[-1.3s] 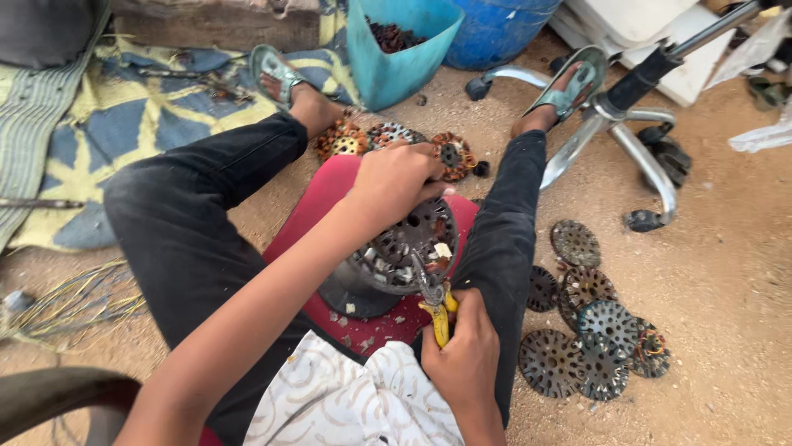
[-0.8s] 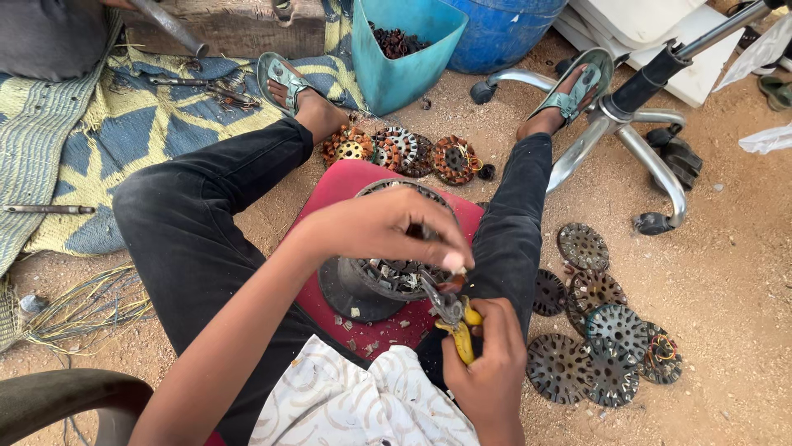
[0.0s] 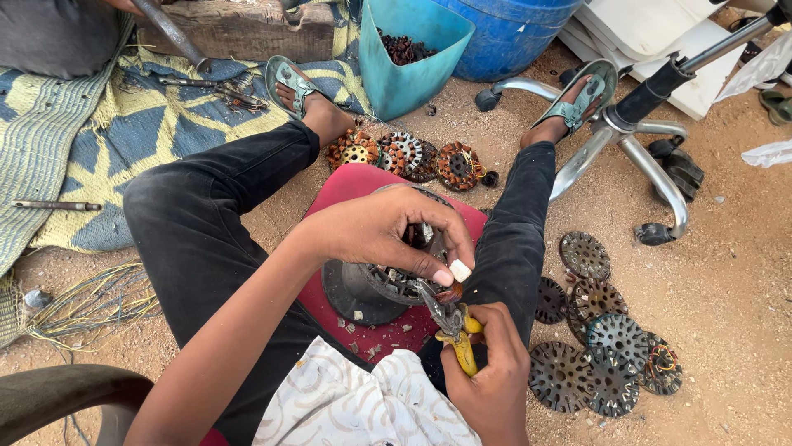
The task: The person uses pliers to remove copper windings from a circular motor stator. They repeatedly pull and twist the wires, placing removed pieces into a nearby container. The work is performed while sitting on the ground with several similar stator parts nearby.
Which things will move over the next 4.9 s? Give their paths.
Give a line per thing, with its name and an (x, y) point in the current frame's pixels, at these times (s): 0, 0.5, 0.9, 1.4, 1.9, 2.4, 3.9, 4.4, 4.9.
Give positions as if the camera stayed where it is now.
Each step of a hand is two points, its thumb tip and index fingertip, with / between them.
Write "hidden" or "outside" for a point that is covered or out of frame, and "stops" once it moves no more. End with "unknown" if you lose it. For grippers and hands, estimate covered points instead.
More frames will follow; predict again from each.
yellow-handled pliers: (453, 325) (453, 323) (446, 322) (492, 315) (479, 299) (465, 292) (497, 279) (492, 264) (474, 261)
round slotted motor stator: (411, 243) (411, 243) (411, 243) (411, 243) (411, 243) (430, 239) (430, 247) (422, 245) (421, 248)
bunch of copper windings: (452, 291) (449, 287) (449, 261) (447, 227) (451, 178) (449, 186) (443, 190) (429, 190) (434, 209)
left hand: (442, 286)/(464, 266) (455, 258)/(468, 247) (457, 291)/(426, 278) (453, 216)/(426, 216) (485, 188)/(462, 192) (479, 194)/(461, 204) (455, 207)/(457, 174) (447, 201)/(447, 181) (460, 223)/(464, 209)
right hand: (451, 341)/(465, 316) (453, 342)/(471, 315) (437, 335)/(469, 339) (489, 337)/(467, 332) (493, 313)/(472, 319) (450, 308)/(456, 309) (495, 298)/(511, 278) (474, 281)/(494, 260) (468, 280)/(481, 261)

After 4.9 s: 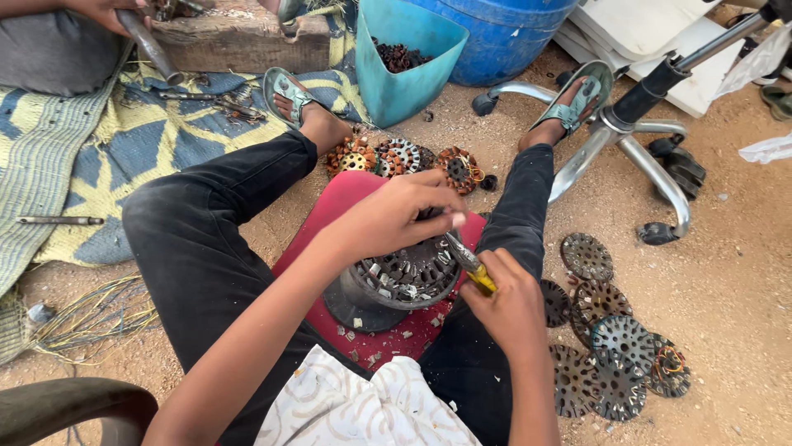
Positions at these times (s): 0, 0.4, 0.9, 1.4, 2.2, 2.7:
yellow-handled pliers: (471, 265) (503, 327) (489, 352) (483, 359) stops
bunch of copper windings: (429, 214) (438, 211) (448, 207) (462, 224) hidden hidden
left hand: (455, 228)/(460, 213) (440, 248)/(430, 221) (456, 214)/(439, 216) (465, 217)/(460, 219) (549, 358)/(576, 306) (303, 164)/(322, 163)
right hand: (468, 285)/(480, 266) (501, 344)/(513, 333) (490, 382)/(498, 354) (500, 383)/(508, 354) (563, 320)/(540, 294) unknown

